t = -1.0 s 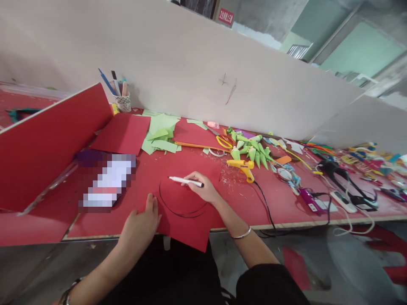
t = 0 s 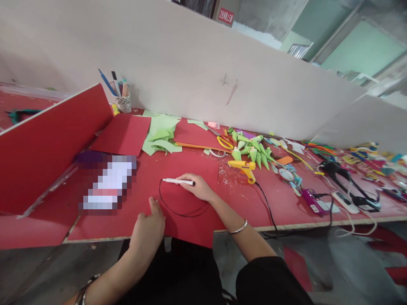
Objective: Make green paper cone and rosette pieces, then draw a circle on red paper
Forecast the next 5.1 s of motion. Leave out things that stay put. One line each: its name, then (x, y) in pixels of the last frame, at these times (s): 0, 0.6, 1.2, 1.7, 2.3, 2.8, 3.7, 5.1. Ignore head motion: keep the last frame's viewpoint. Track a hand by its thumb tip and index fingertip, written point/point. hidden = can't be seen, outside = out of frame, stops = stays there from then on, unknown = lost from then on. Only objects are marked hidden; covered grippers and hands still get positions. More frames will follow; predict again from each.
white marker pen: (179, 181) (178, 185) (183, 179) (189, 172) (186, 173) (184, 175) (181, 179) (208, 190)
red paper sheet with drawn circle: (181, 193) (181, 193) (181, 193) (181, 193) (181, 193) (181, 193) (181, 193) (198, 204)
left hand: (154, 216)/(160, 204) (155, 215)/(159, 204) (155, 216)/(159, 204) (155, 216)/(159, 204) (156, 216)/(159, 205) (156, 215)/(159, 205) (157, 214)/(158, 203) (171, 226)/(180, 222)
right hand: (181, 183)/(176, 180) (181, 187)/(176, 184) (185, 182)/(181, 178) (190, 174)/(187, 172) (187, 175)/(184, 172) (185, 178)/(181, 174) (183, 182)/(178, 178) (193, 207)/(197, 196)

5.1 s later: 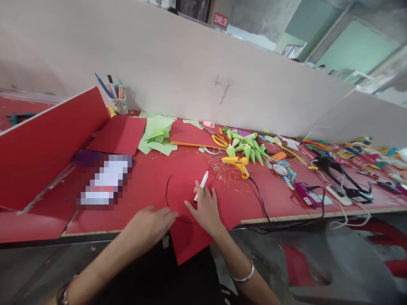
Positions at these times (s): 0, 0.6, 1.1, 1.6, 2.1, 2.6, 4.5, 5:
white marker pen: (202, 186) (220, 174) (232, 166) (188, 176) (179, 181) (181, 172) (234, 173) (235, 173)
red paper sheet with drawn circle: (192, 199) (190, 194) (185, 181) (182, 178) stops
left hand: (166, 219)/(175, 216) (141, 203)/(155, 191) (139, 195)/(144, 186) (143, 198)/(151, 188) (143, 199)/(152, 192) (144, 199)/(152, 192) (136, 203)/(149, 200) (146, 204)/(154, 198)
right hand: (187, 202)/(191, 191) (210, 186)/(211, 180) (233, 167)/(228, 165) (191, 170)/(188, 175) (180, 172)/(179, 180) (182, 166)/(179, 172) (235, 175)/(234, 171) (238, 175)/(236, 171)

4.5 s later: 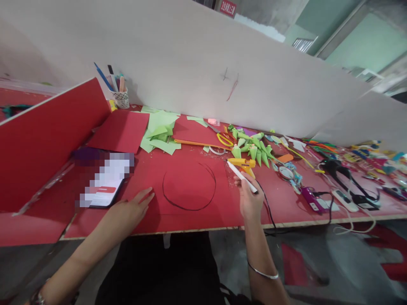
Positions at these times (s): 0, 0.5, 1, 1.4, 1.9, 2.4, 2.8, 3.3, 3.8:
white marker pen: (242, 177) (243, 177) (235, 175) (198, 179) (186, 186) (195, 170) (186, 185) (186, 180) (189, 181)
left hand: (138, 205)/(151, 202) (148, 207)/(157, 200) (149, 199)/(159, 190) (154, 202)/(159, 191) stops
right hand: (243, 180)/(241, 174) (245, 179)/(243, 174) (238, 177)/(235, 172) (201, 180)/(199, 178) (190, 185)/(186, 185) (197, 172)/(194, 170) (189, 186)/(185, 185) (190, 180)/(186, 179) (194, 183)/(191, 181)

